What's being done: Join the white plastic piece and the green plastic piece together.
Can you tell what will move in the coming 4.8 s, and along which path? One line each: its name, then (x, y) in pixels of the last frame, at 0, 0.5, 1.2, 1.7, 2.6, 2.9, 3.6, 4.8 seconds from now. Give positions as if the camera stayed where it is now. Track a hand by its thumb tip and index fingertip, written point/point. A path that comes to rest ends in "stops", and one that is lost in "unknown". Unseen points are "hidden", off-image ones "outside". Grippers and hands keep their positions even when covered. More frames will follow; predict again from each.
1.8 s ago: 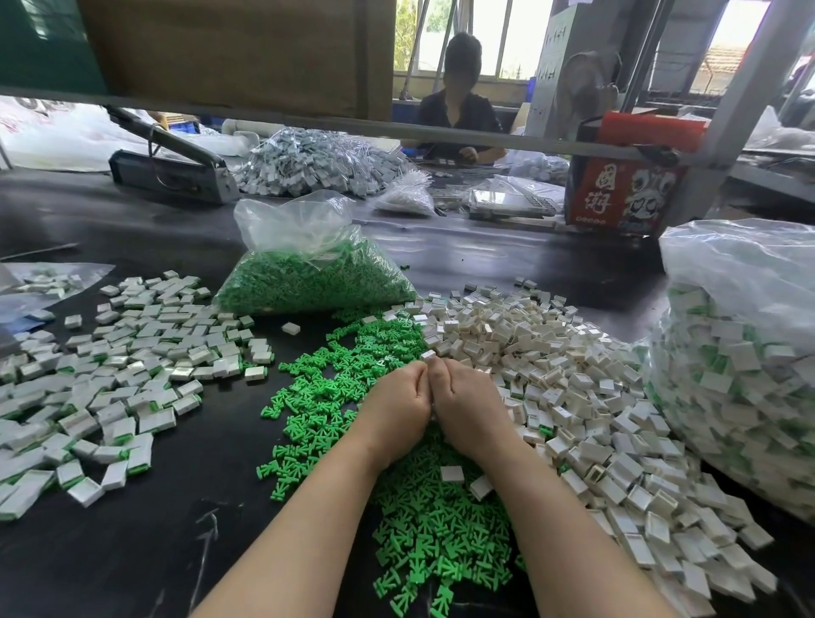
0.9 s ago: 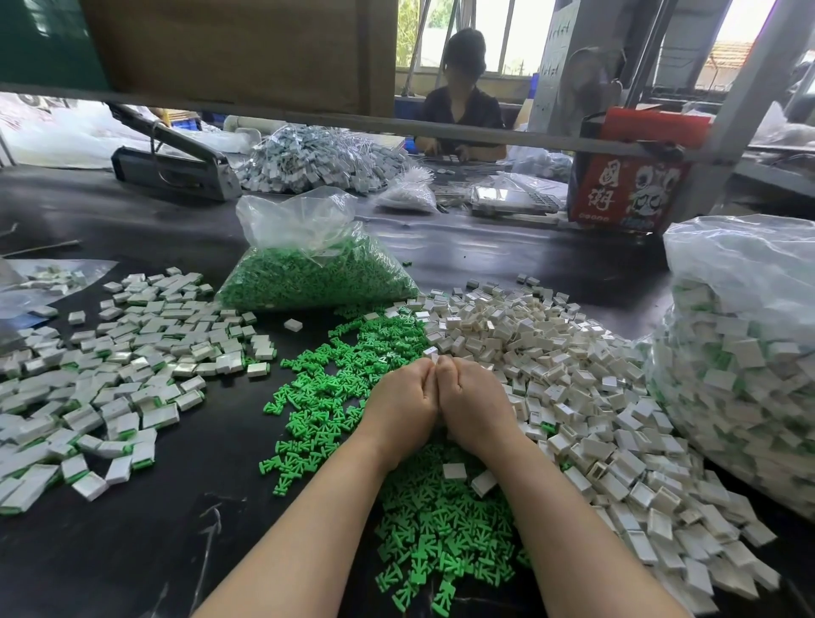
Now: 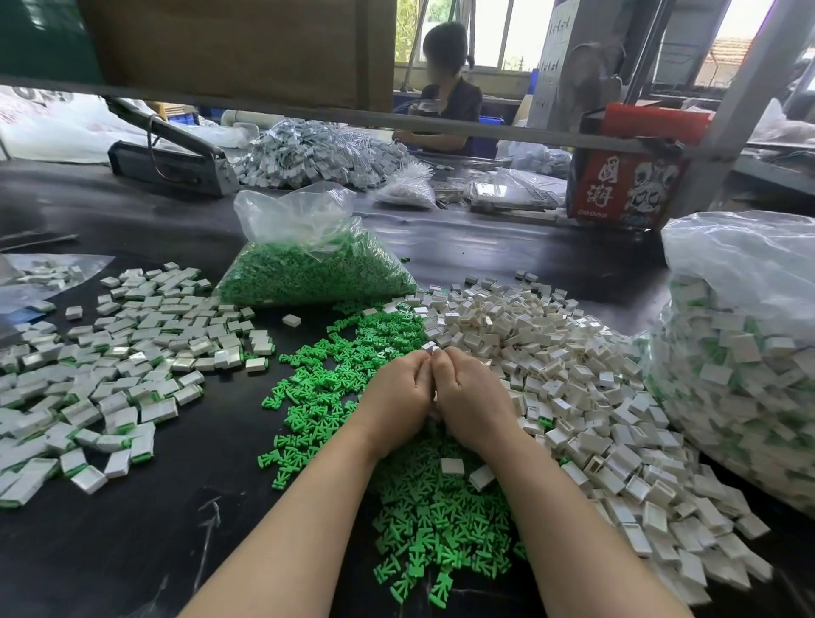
left hand: (435, 356)/(443, 383) (429, 350)/(451, 369) (431, 353)/(443, 362) (436, 352)/(454, 363) (433, 351)/(450, 360) (431, 350)/(447, 361) (440, 349)/(457, 357) (428, 346)/(437, 348)
right hand: (436, 347)/(429, 373) (412, 373)/(414, 347) (421, 360)/(426, 346) (424, 359)/(439, 363) (421, 359)/(438, 354) (418, 358)/(438, 307) (433, 353)/(438, 352) (423, 334)/(402, 356)

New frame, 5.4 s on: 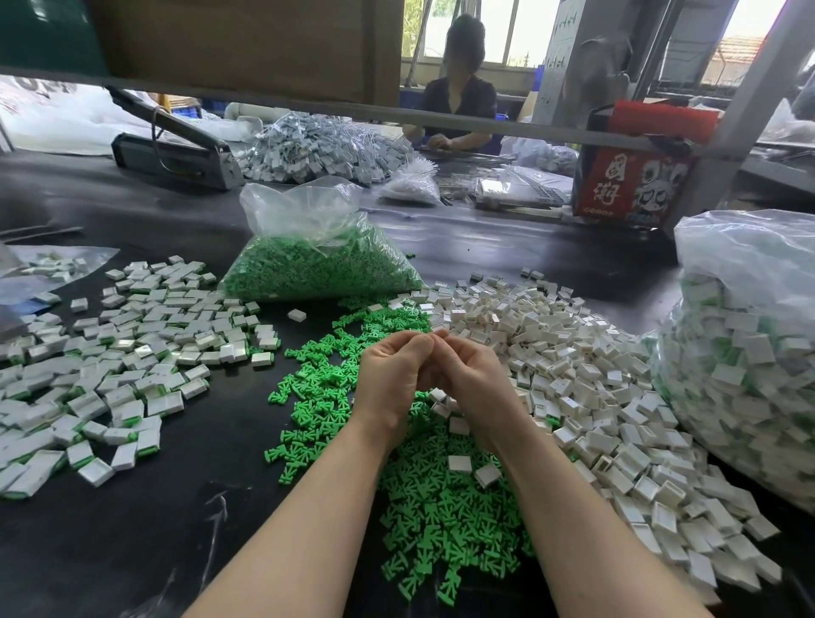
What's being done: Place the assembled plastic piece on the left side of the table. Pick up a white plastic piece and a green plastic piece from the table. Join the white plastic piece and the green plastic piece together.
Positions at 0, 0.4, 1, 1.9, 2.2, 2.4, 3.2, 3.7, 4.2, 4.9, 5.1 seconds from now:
white plastic piece: hidden hidden hidden (408, 339) (404, 330) (405, 331) (424, 335) (423, 340) stops
left hand: (432, 343)/(449, 341) (428, 343)/(443, 346) (242, 337)/(270, 315) (420, 350)/(414, 333) (415, 339)/(405, 328) (414, 340)/(406, 330) (427, 338)/(434, 330) (429, 345)/(428, 340) stops
right hand: (424, 341)/(410, 353) (431, 329)/(414, 363) (449, 358)/(452, 361) (417, 368)/(424, 354) (415, 394)/(419, 387) (426, 369)/(429, 366) (443, 335)/(442, 328) (442, 339)/(438, 334) stops

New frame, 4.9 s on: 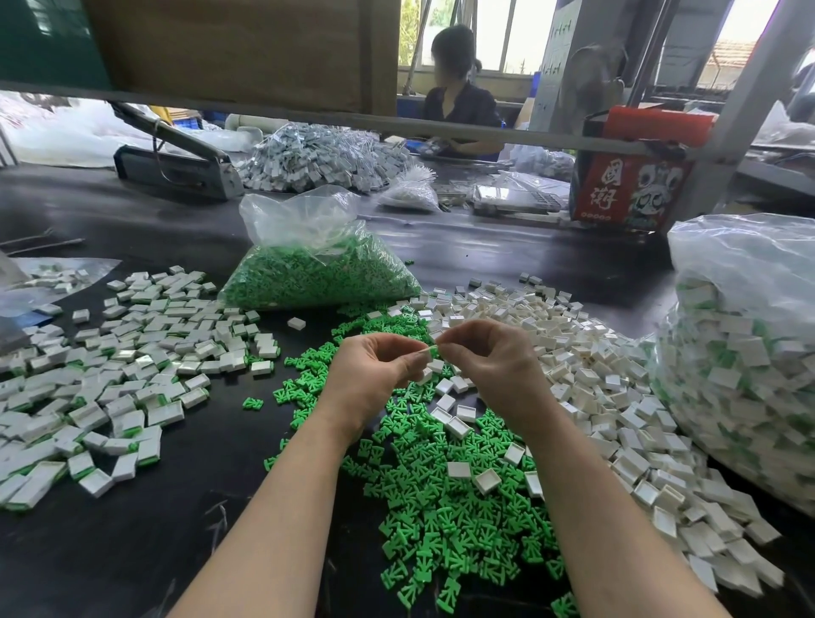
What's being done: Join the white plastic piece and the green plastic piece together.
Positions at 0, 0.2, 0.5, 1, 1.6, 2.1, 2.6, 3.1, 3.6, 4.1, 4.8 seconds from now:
left hand: (430, 355)/(427, 352) (430, 356)/(427, 353) (427, 352)/(424, 350) (431, 358)/(429, 353) (424, 353)/(421, 359) (428, 355)/(424, 383) (432, 358)/(440, 373) (429, 351)/(430, 374) (435, 336)/(443, 337) (436, 341)/(449, 352) (432, 337)/(446, 352)
right hand: (440, 350)/(438, 342) (441, 350)/(438, 343) (437, 348)/(436, 340) (437, 352)/(435, 345) (437, 346)/(435, 354) (435, 345)/(432, 371) (432, 347)/(437, 377) (442, 340)/(439, 367) (465, 309)/(423, 370) (438, 325)/(416, 357) (432, 325)/(415, 353)

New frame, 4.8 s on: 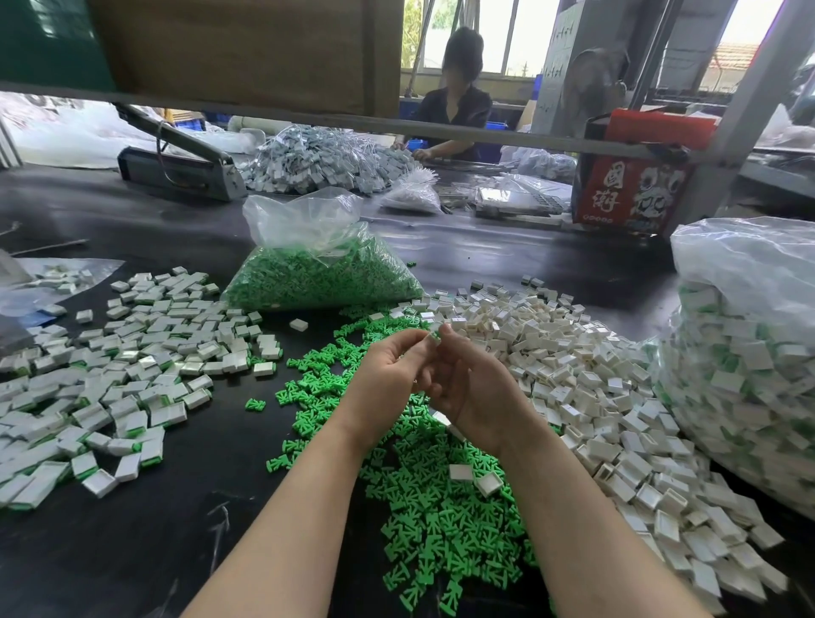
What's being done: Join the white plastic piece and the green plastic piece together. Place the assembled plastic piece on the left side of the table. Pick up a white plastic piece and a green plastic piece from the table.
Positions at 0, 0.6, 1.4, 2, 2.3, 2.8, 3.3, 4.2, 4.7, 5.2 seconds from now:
white plastic piece: (430, 338) (427, 344) hidden hidden (313, 319) (255, 333) hidden hidden hidden hidden
bunch of loose green plastic clips: (317, 390) (317, 390) (317, 390) (317, 390) (317, 390) (317, 390) (336, 399) (361, 396) (394, 409) (408, 415)
left hand: (434, 339)/(448, 355) (430, 350)/(446, 361) (437, 352)/(456, 366) (425, 344)/(440, 368) (311, 312)/(324, 319) (243, 332)/(262, 334) (323, 346)/(321, 343) (334, 358)/(302, 359) (403, 369)/(383, 343) (429, 367)/(441, 354)
right hand: (435, 327)/(418, 355) (428, 342)/(415, 367) (420, 351)/(415, 369) (427, 332)/(412, 370) (442, 345)/(436, 357) (440, 353)/(441, 359) (439, 355)/(441, 362) (445, 354)/(445, 360) (443, 372)/(437, 367) (442, 378)/(444, 382)

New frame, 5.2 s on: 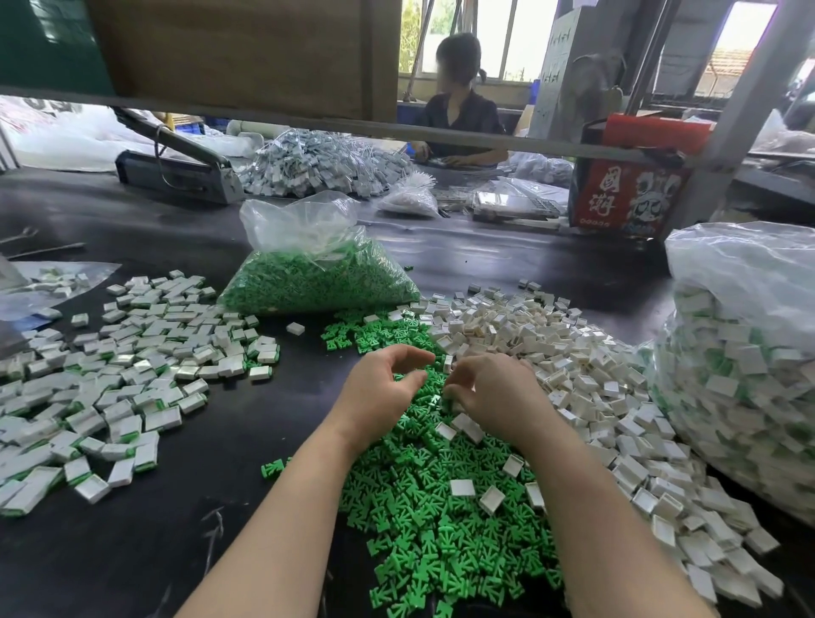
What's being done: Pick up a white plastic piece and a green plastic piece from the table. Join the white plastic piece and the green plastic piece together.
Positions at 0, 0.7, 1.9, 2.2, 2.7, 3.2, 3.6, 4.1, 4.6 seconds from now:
white plastic piece: hidden hidden (403, 340) (399, 336) (420, 341) (433, 333) (431, 331) (428, 350) hidden
green plastic clip: hidden hidden (431, 353) (437, 338) (427, 345) (442, 326) (440, 323) (433, 348) (430, 358)
left hand: (425, 371)/(437, 358) (443, 384)/(446, 364) (410, 347)/(412, 327) (409, 340)/(403, 333) (421, 340)/(409, 335) (434, 338)/(432, 336) (432, 338)/(429, 336) (434, 351)/(428, 355) (426, 356)/(423, 390)
right hand: (439, 382)/(440, 386) (431, 367)/(434, 366) (439, 364)/(429, 347) (442, 346)/(433, 331) (435, 349)/(428, 343) (446, 326)/(446, 325) (443, 327)/(444, 328) (438, 343)/(437, 346) (434, 351)/(432, 370)

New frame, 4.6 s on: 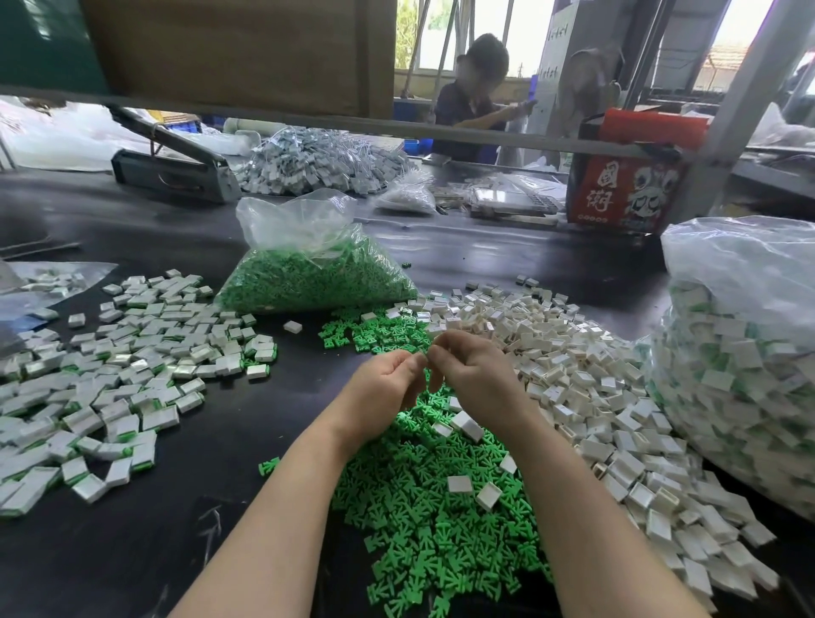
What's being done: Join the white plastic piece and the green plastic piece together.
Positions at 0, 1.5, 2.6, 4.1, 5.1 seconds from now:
left hand: (423, 353)/(420, 387) (426, 366)/(422, 389) (419, 356)/(420, 376) (426, 361)/(433, 389) (424, 352)/(433, 376)
right hand: (430, 348)/(429, 367) (433, 342)/(443, 388) (427, 350)/(431, 370) (432, 351)/(427, 388) (446, 338)/(430, 377)

